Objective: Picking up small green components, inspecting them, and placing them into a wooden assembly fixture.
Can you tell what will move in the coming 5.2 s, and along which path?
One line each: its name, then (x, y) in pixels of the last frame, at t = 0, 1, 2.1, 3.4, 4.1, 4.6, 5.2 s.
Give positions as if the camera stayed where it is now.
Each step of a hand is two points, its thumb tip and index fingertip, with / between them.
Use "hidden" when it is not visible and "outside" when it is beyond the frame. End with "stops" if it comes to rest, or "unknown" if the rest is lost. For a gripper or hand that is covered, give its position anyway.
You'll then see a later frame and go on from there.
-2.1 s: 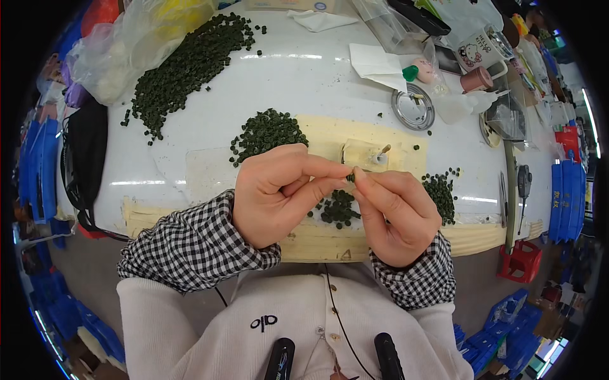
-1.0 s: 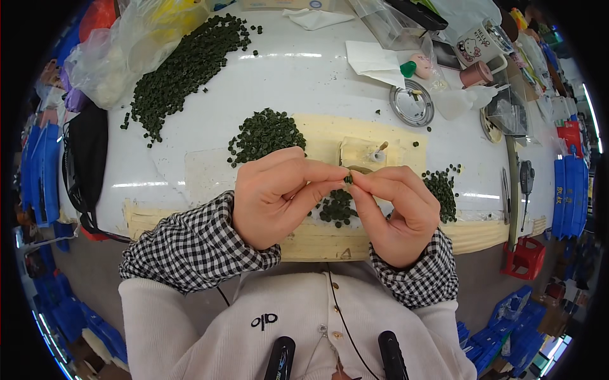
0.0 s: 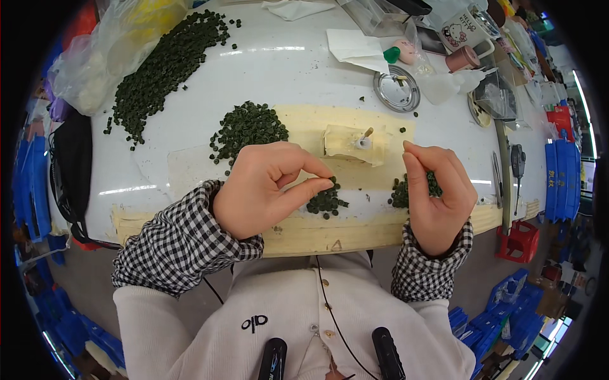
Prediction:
left hand: (318, 187)/(322, 175) (310, 156)/(331, 167) (316, 168)/(323, 162) (314, 179)/(308, 162) (320, 182)/(310, 164) (319, 179)/(326, 162) (312, 176)/(320, 162)
right hand: (410, 158)/(414, 147) (400, 179)/(404, 176) (343, 172)/(353, 161) (339, 178)/(343, 164) (338, 186)/(338, 169) (343, 180)/(344, 165) (341, 178)/(343, 162)

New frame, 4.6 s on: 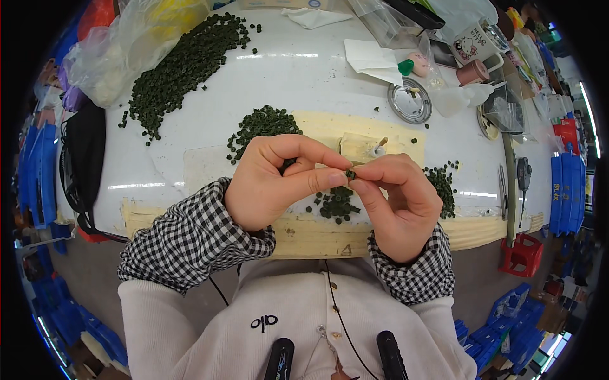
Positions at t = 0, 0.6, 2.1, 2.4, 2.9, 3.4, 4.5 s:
wooden-handled glue needle: (382, 142) (382, 142) (382, 142) (380, 143) (381, 176) (376, 176) (382, 142)
left hand: (335, 184)/(342, 168) (327, 181)/(336, 167) (326, 179)/(335, 165) (325, 179)/(336, 165) (329, 186)/(343, 175) (328, 185)/(342, 175) (324, 176)/(332, 160)
right hand: (357, 186)/(360, 172) (356, 184)/(358, 168) (396, 149)/(404, 130) (391, 148)/(398, 139) (396, 170)/(393, 158) (391, 169)/(387, 160) (363, 190)/(352, 162)

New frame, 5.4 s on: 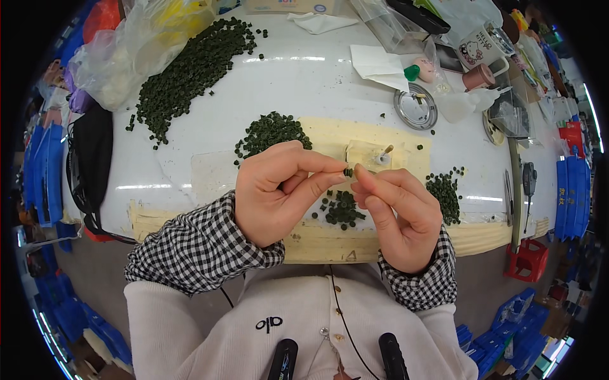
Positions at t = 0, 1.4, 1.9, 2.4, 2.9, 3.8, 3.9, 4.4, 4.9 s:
small green component: (348, 172) (353, 178) (355, 200) hidden hidden hidden hidden hidden hidden
small green component: hidden hidden hidden hidden (387, 189) (377, 187) (376, 188) (367, 189) (357, 185)
left hand: (330, 181)/(334, 169) (334, 188)/(340, 176) (341, 204)/(343, 198) (319, 145)/(339, 163) (321, 151)/(345, 154) (327, 162)/(347, 164) (327, 164)/(345, 165) (333, 173)/(349, 170) (338, 183)/(347, 176)
right hand: (367, 199)/(359, 168) (377, 200)/(373, 176) (428, 193)/(433, 192) (422, 196)/(423, 187) (386, 204)/(381, 180) (376, 200)/(373, 181) (378, 200)/(375, 181) (370, 199)/(368, 181) (364, 195)/(361, 178)

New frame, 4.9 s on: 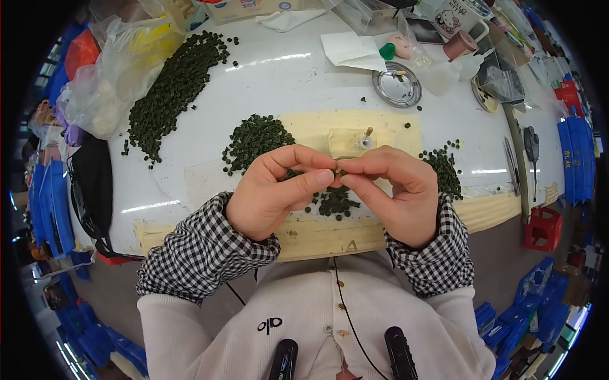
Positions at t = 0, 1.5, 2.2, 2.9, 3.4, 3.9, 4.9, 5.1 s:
left hand: (321, 174)/(331, 165) (333, 190)/(332, 179) (318, 184)/(319, 170) (320, 181)/(324, 169) stops
right hand: (350, 183)/(343, 165) (354, 194)/(344, 175) (350, 190)/(346, 166) (349, 197)/(340, 174) (351, 193)/(344, 172) (352, 193)/(342, 172) (379, 134)/(383, 122) (385, 133)/(386, 124)

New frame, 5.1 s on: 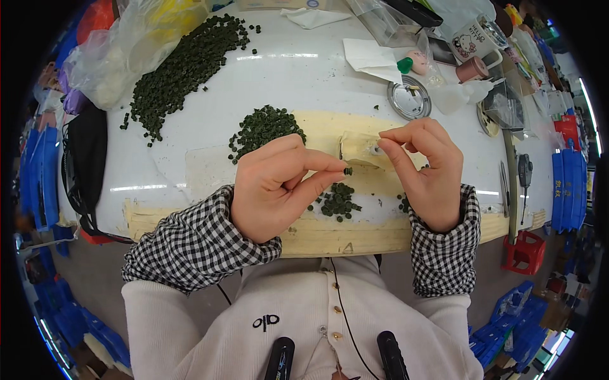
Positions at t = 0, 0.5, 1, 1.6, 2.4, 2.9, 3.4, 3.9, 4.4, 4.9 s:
small green component: (347, 171) (348, 174) (347, 174) (347, 170) (342, 165) (343, 163) (328, 195) hidden hidden hidden
wooden-handled glue needle: (381, 140) (376, 168) (374, 168) (385, 142) stops
left hand: (326, 179)/(335, 166) (328, 181)/(337, 170) (328, 182)/(336, 171) (327, 178)/(334, 164) (325, 174)/(330, 161) (323, 173)/(329, 161) (320, 198)/(326, 190) (302, 135)/(319, 135) (308, 130)/(330, 147) (324, 165)/(343, 159)
right hand: (397, 143)/(399, 134) (387, 161)/(381, 154) (393, 162)/(386, 153) (394, 146)/(399, 131) (356, 187)/(347, 157) (359, 185)/(351, 157) (406, 198)/(409, 193) (406, 196)/(409, 192) (407, 186)/(409, 173) (382, 204)/(386, 197)

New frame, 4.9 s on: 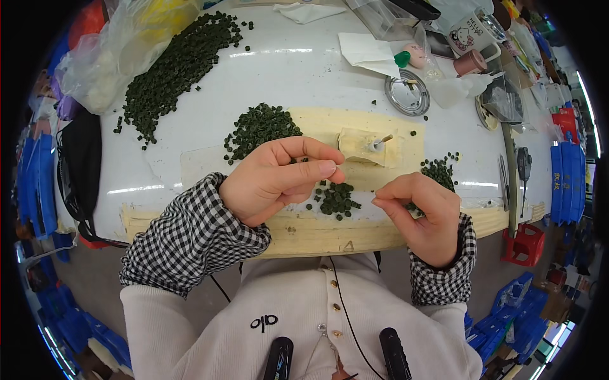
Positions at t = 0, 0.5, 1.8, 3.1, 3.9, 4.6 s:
small green component: hidden hidden (353, 167) (343, 165) (343, 172) (341, 165)
left hand: (322, 164)/(342, 157) (318, 158)/(337, 150) (316, 157)/(332, 149) (330, 177)/(328, 163) (328, 183)/(330, 167) (322, 178)/(327, 160)
right hand: (382, 201)/(386, 194) (358, 179)/(349, 162) (356, 177)/(350, 157) (356, 182)/(346, 161) (352, 185)/(348, 166) (353, 179)/(351, 160)

